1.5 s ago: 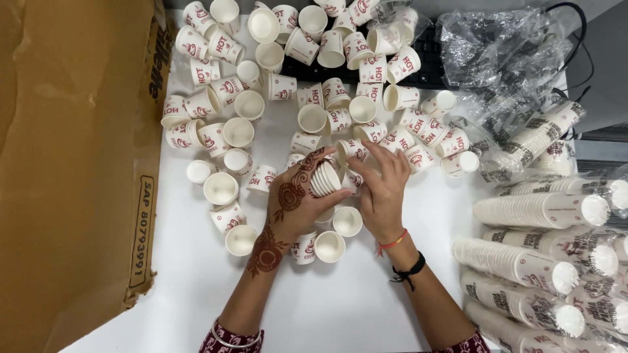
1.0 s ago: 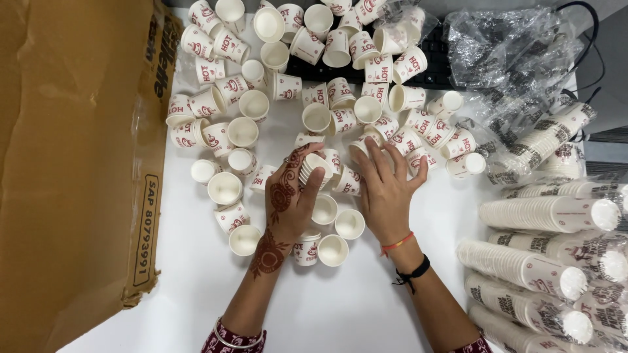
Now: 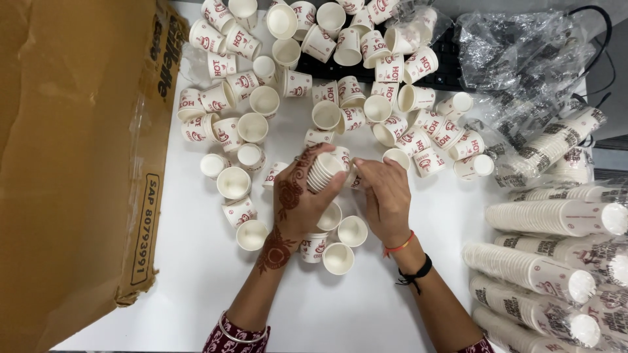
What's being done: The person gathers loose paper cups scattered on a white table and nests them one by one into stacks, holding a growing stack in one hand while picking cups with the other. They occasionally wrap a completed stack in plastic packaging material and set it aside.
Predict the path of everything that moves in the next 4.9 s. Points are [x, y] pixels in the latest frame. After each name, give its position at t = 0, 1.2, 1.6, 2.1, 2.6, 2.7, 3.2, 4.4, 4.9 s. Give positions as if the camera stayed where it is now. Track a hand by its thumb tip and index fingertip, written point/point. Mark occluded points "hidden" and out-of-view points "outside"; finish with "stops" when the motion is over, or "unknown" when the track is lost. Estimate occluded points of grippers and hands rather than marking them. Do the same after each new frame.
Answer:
stack of nested paper cups: [326, 172] [343, 184] [347, 183] [350, 186] [350, 188] [352, 190] [342, 184] [332, 179] [321, 170]
white printed paper cup: [395, 160] [395, 160] [395, 160] [388, 174] [403, 171] [389, 165] [371, 170] hidden hidden
white printed paper cup: [429, 162] [429, 162] [429, 162] [429, 162] [429, 162] [429, 162] [429, 162] [371, 165] [366, 158]
left hand: [344, 175]/[332, 146] [366, 194]/[352, 158] [361, 192]/[351, 162] [360, 197]/[359, 162] [350, 196]/[367, 162] [350, 199]/[355, 176] [352, 193]/[358, 147] [353, 187]/[341, 156] [344, 175]/[323, 142]
right hand: [360, 182]/[355, 164] [365, 172]/[363, 160] [375, 157]/[383, 158] [400, 152]/[401, 157] [424, 152]/[411, 164] [417, 155]/[407, 168] [391, 166]/[393, 182] [391, 160]/[391, 153] [353, 165]/[358, 153]

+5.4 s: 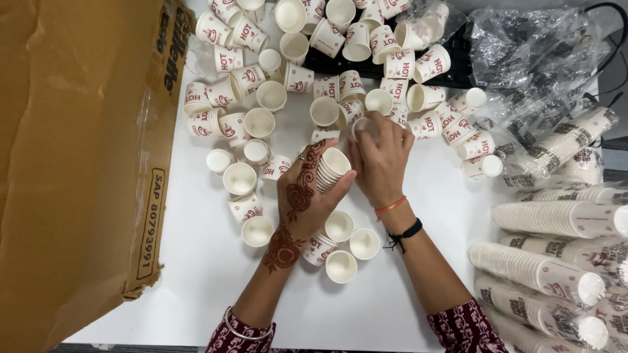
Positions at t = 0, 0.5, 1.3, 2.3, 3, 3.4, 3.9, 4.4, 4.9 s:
stack of nested paper cups: [332, 169] [329, 167] [326, 167] [327, 169] [297, 159] [298, 158] [300, 160] [282, 161] [281, 159]
white printed paper cup: [378, 102] [378, 105] [324, 99] hidden hidden hidden hidden hidden hidden
white printed paper cup: [364, 244] [364, 244] [364, 244] [364, 244] [364, 244] [364, 244] [364, 244] [364, 244] [362, 206]
white printed paper cup: [341, 266] [341, 266] [341, 266] [341, 266] [323, 276] [306, 247] stops
white printed paper cup: [339, 226] [339, 226] [339, 226] [339, 226] [328, 227] [326, 186] [326, 186] [345, 175] [366, 207]
white printed paper cup: [319, 250] [319, 250] [319, 250] [319, 250] [306, 249] [288, 223] stops
left hand: [353, 174]/[334, 140] [350, 173]/[330, 140] [346, 174]/[326, 138] [353, 184]/[320, 123] [293, 156]/[289, 120] [297, 156]/[288, 119] [298, 156]/[289, 119] [254, 142]/[269, 113] [259, 144]/[268, 111]
right hand: [352, 142]/[359, 130] [370, 118]/[377, 110] [332, 111]/[341, 97] [349, 160]/[329, 130] [314, 271]/[308, 237] [329, 239]/[334, 194] [333, 199]/[333, 166] [360, 179]/[361, 171] [359, 225]/[359, 221]

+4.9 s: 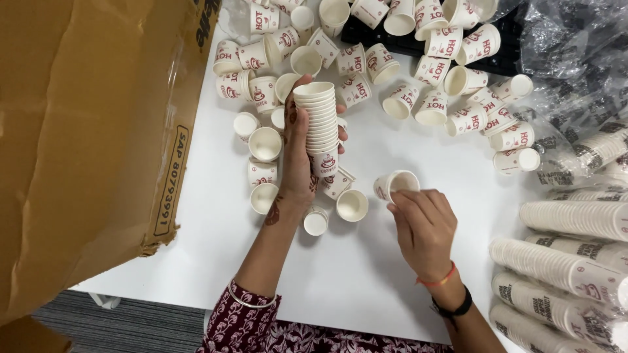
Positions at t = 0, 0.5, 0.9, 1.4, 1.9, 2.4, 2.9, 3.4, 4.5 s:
stack of nested paper cups: [319, 127] [320, 130] [323, 127] [324, 125] [325, 131] [336, 130] [344, 136] [301, 120] [382, 168]
white printed paper cup: [351, 205] [380, 173] [396, 128] hidden hidden hidden hidden hidden hidden
white printed paper cup: [337, 182] [337, 182] [337, 182] hidden hidden hidden hidden [334, 176] [429, 149]
white printed paper cup: [400, 100] [400, 100] [400, 100] [400, 70] [382, 54] hidden hidden hidden hidden
white printed paper cup: [382, 63] [382, 63] [382, 63] [382, 63] [382, 63] [399, 40] [349, 99] hidden hidden
left hand: [301, 108]/[310, 77] [304, 109]/[311, 76] [311, 112]/[316, 76] [311, 110]/[314, 75] [315, 111]/[317, 77] [327, 118]/[330, 81] [346, 132]/[337, 79] [284, 105]/[282, 61] [388, 192]/[399, 140]
right hand: [390, 205]/[392, 199] [381, 187]/[384, 181] [396, 147]/[397, 137] [405, 80]/[405, 78] [385, 67]/[381, 63] [425, 44]/[423, 39] [368, 101]/[356, 94] [325, 183]/[331, 143] [425, 163]/[429, 157]

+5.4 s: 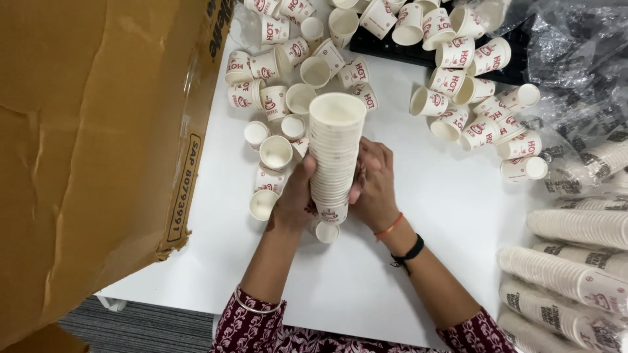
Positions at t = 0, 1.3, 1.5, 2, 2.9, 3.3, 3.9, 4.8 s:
stack of nested paper cups: [334, 157] [363, 161] [366, 159] [364, 163] [353, 167] [358, 165] stops
left hand: [302, 154]/[357, 147] [365, 143]/[378, 143] [365, 144]/[378, 143] [369, 148]/[379, 145] [352, 132]/[365, 105] [356, 132]/[369, 104] stops
right hand: [335, 175]/[348, 143] [434, 103]/[415, 105] [433, 113]/[407, 108] [415, 118]/[393, 117] [389, 134]/[384, 98] [405, 125]/[395, 124] [411, 121]/[403, 127] [529, 109]/[539, 103]

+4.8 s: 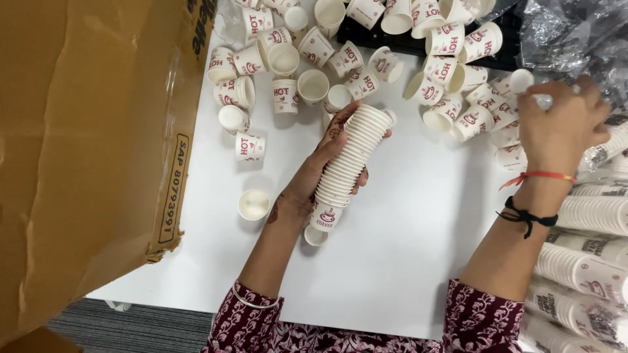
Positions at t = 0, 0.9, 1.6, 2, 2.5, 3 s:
stack of nested paper cups: [348, 167] [321, 167] [346, 169] [342, 164] [343, 167] [553, 194]
clear plastic sleeve: [546, 101] [428, 127] [428, 151] stops
left hand: [342, 133]/[359, 101] [293, 142]/[329, 84] [327, 138]/[351, 97] [336, 136]/[352, 100] [336, 134]/[349, 112] [417, 193]/[408, 153]
right hand: [522, 99]/[533, 92] [468, 82]/[526, 22] [298, 222]/[371, 182] [306, 211]/[385, 142] [317, 206]/[392, 119] [454, 216]/outside

